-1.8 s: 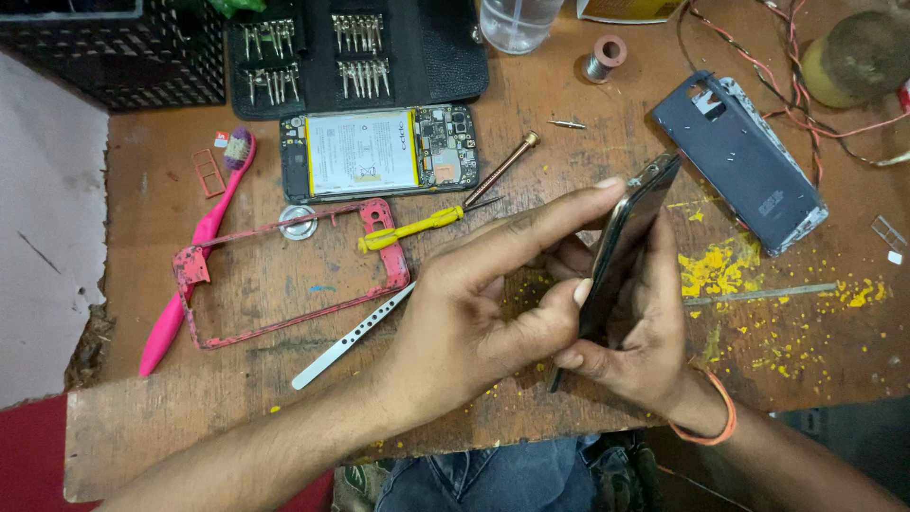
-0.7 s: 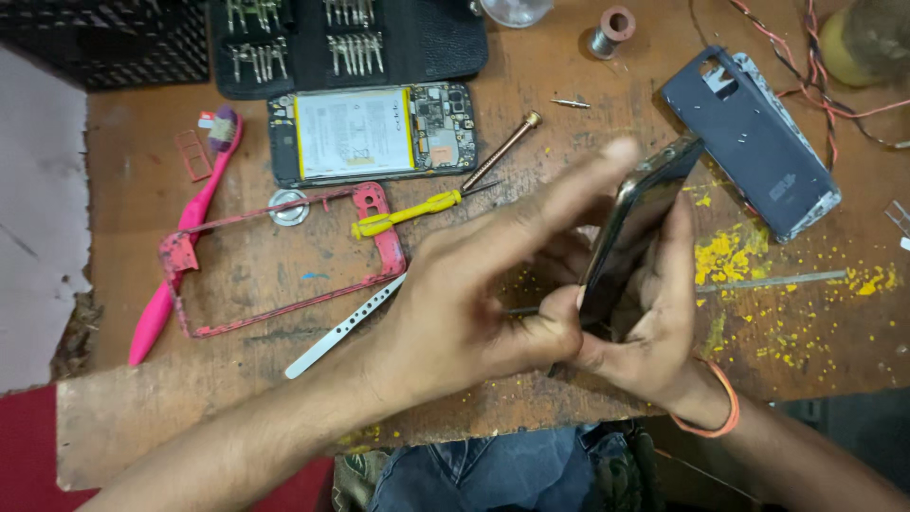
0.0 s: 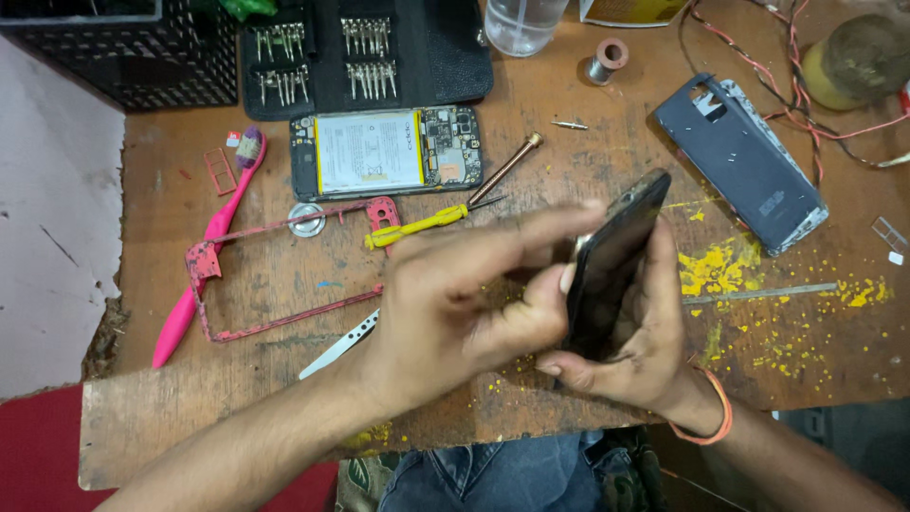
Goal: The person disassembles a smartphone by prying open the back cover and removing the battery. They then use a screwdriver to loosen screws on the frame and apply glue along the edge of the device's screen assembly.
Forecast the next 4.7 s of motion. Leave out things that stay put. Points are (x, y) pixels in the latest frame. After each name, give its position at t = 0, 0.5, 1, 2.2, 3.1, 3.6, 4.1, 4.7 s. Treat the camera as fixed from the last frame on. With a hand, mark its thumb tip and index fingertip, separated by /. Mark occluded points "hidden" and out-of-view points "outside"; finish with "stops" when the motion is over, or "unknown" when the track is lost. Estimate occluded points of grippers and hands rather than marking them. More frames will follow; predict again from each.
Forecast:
black smartphone: (614, 265) (623, 265) (583, 298) (619, 275) (652, 178) (639, 192) (638, 200) (633, 198)
left hand: (562, 285)/(576, 220) (567, 304)/(567, 282) (545, 310)/(584, 242) (558, 320)/(587, 273) (535, 221)/(571, 219) (537, 234)/(570, 239) (533, 253)/(561, 253) (530, 259)/(557, 261)
right hand: (554, 367)/(653, 214) (568, 327)/(673, 206) (589, 292)/(602, 254) (621, 269)/(578, 277) (779, 173)/(657, 111) (750, 150)/(582, 142) (709, 185)/(573, 165) (705, 187)/(571, 161)

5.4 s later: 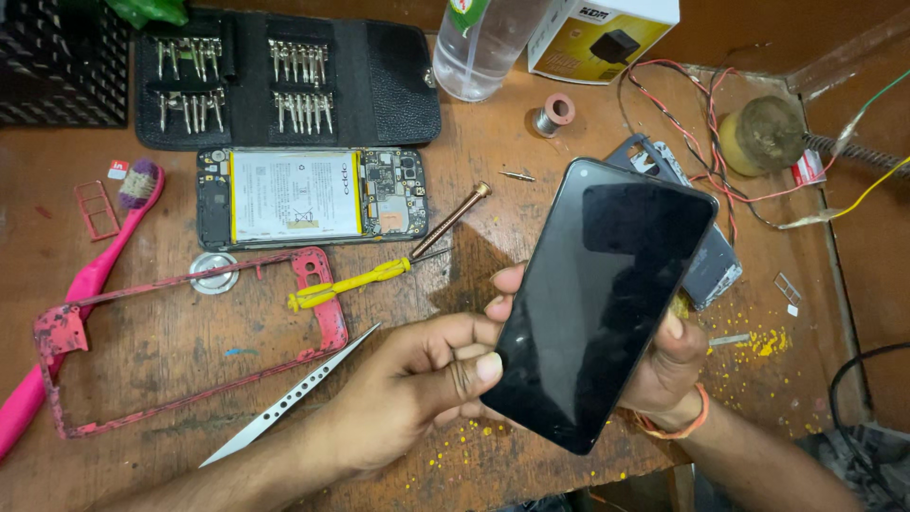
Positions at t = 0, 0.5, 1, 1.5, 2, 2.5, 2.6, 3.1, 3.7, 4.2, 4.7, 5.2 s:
black smartphone: (600, 303) (605, 305) (612, 319) (611, 326) (610, 318) (579, 304) (574, 306) (550, 327) stops
left hand: (496, 360)/(524, 358) (494, 362)/(521, 362) (488, 358)/(522, 354) (490, 354)/(518, 348) (498, 343)/(529, 324) (553, 392)/(541, 297) (540, 387)/(543, 312) (543, 422)/(550, 368) (544, 418)/(548, 365) (537, 423)/(543, 363) stops
right hand: (676, 325)/(543, 246) (677, 325)/(540, 248) (683, 354)/(538, 246) (682, 361)/(553, 231) (664, 357)/(556, 228) (595, 374)/(571, 233) (589, 377)/(570, 242) (576, 398)/(560, 255) (569, 403)/(556, 259) (559, 400)/(551, 258) (562, 404)/(548, 250) (565, 405)/(549, 256)

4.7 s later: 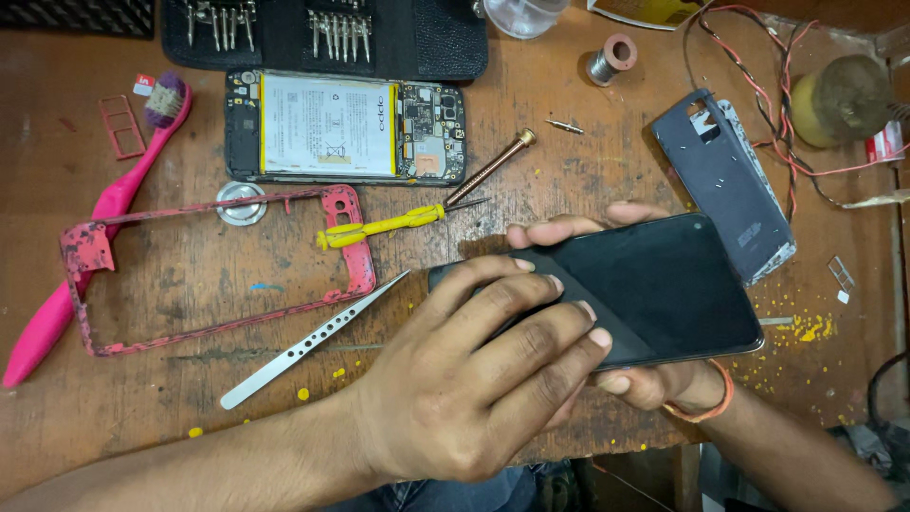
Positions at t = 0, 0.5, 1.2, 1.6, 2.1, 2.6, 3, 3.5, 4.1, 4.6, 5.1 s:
black smartphone: (601, 296) (604, 296) (602, 299) (692, 228) (665, 216) (637, 257) (633, 260) (605, 273) (592, 269) (593, 238) (592, 243)
left hand: (574, 398)/(596, 337) (578, 402)/(596, 340) (577, 397)/(594, 339) (590, 359)/(579, 241) (564, 327)/(574, 253) (565, 323)/(583, 273) (547, 330)/(578, 225) (556, 279)/(572, 173) (550, 245)/(522, 124) (574, 390)/(610, 220) (572, 399)/(614, 229)
right hand: (607, 379)/(614, 206) (613, 381)/(615, 214) (610, 382)/(612, 207) (770, 256)/(661, 132) (731, 214)/(649, 173) (689, 247)/(627, 201) (682, 251)/(617, 218) (651, 247)/(582, 220) (634, 235)/(590, 232) (641, 272)/(590, 220) (629, 288)/(597, 225)

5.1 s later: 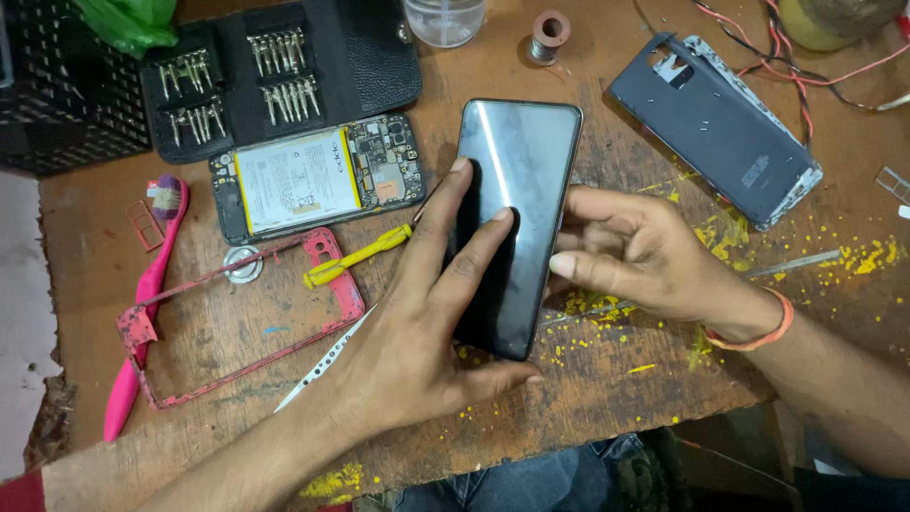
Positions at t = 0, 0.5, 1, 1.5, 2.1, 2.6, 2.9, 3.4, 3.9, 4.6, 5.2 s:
black smartphone: (512, 228) (517, 224) (522, 228) (522, 225) (530, 228) (530, 230) (528, 229) (533, 225) (525, 226) (526, 231) (518, 231)
left hand: (530, 382)/(508, 213) (523, 364)/(515, 211) (500, 363)/(509, 218) (502, 357)/(508, 217) (509, 360)/(522, 225) (507, 363)/(523, 230) (505, 365)/(522, 230) (502, 359)/(527, 231) (495, 352)/(520, 228) (489, 361)/(522, 232) (475, 344)/(511, 225)
right hand: (565, 261)/(527, 206) (562, 248)/(528, 219) (574, 236)/(564, 146) (576, 233)/(559, 161) (593, 242)/(567, 129) (575, 241)/(562, 131) (575, 240)/(561, 128) (584, 222)/(567, 135) (597, 193)/(578, 120) (616, 172)/(588, 136) (611, 164)/(582, 145)

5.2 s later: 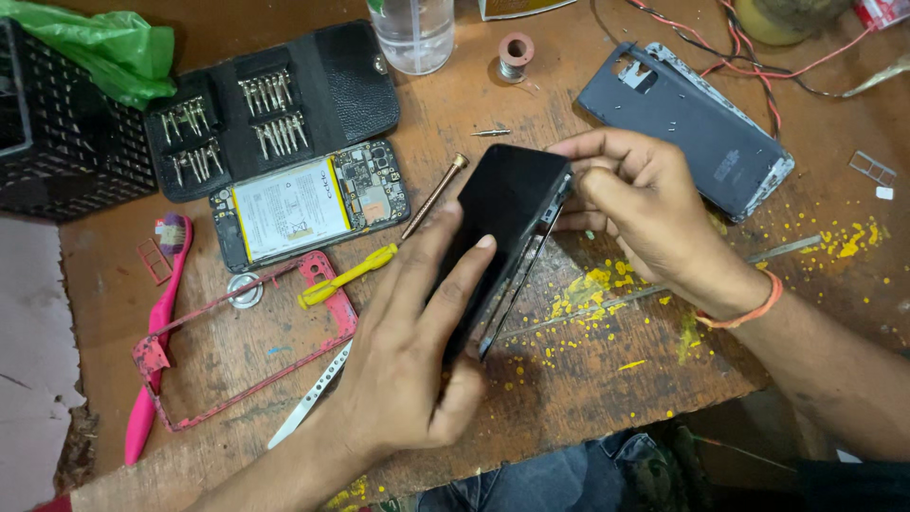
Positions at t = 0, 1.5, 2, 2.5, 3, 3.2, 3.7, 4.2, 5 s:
black smartphone: (495, 245) (482, 264) (489, 308) (494, 314) (496, 307) (494, 301) (496, 300) (496, 299) (498, 243)
silver phone midframe: (523, 270) (535, 231) stops
pink phone frame: (246, 338) (246, 338) (246, 338) (227, 356) (206, 343) stops
silver tweezers: (316, 391) hidden hidden (309, 479) (331, 402) stops
left hand: (461, 356)/(480, 241) (360, 268)/(414, 222) (380, 282)/(446, 253) (389, 286)/(449, 276) (362, 245)/(418, 250) (380, 282)/(430, 255) (460, 362)/(439, 271) (457, 363)/(444, 275) (461, 332)/(351, 242)
right hand: (581, 173)/(552, 157) (623, 250)/(602, 151) (566, 347)/(537, 315) (571, 360)/(540, 311) (568, 352)/(538, 305) (564, 339)/(537, 293) (574, 346)/(541, 296) (575, 346)/(542, 301) (569, 227)/(622, 101)

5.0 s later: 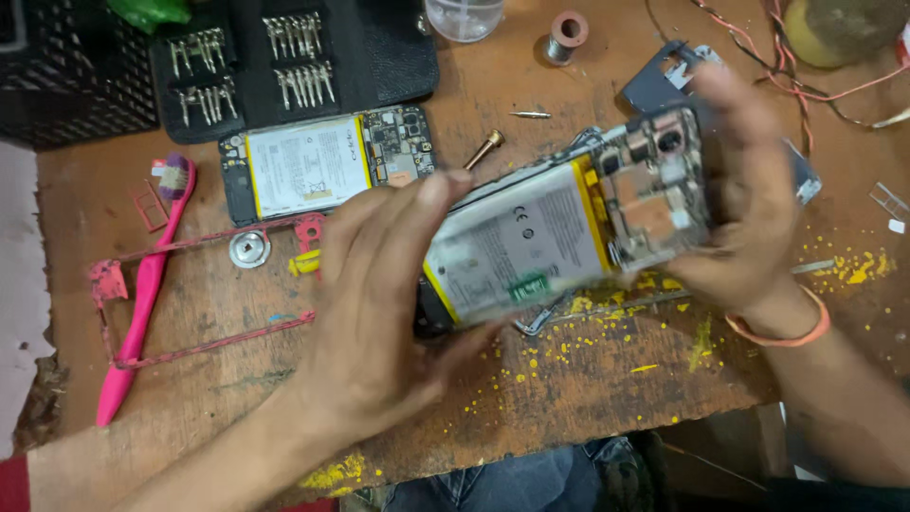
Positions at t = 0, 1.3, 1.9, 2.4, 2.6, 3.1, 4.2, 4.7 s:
black smartphone: (557, 225) (667, 255) (710, 280) (663, 258) (670, 263) (638, 266) (607, 268) (611, 266)
yellow screwdriver: (310, 262) (310, 262) (310, 262) (400, 244) (440, 236) (371, 333) (429, 399) (433, 399)
left hand: (501, 312)/(430, 194) (564, 400)/(539, 309) (336, 224)/(290, 206) (371, 267)/(400, 227) (381, 305)/(443, 265) (457, 332)/(448, 286) (527, 355)/(500, 352) (522, 351)/(501, 353)
right hand: (625, 220)/(706, 95) (648, 301)/(627, 274) (715, 226)/(697, 232) (698, 235)/(656, 247) (716, 242)/(664, 247) (701, 263)/(630, 253) (612, 325)/(587, 279) (614, 319)/(588, 277)

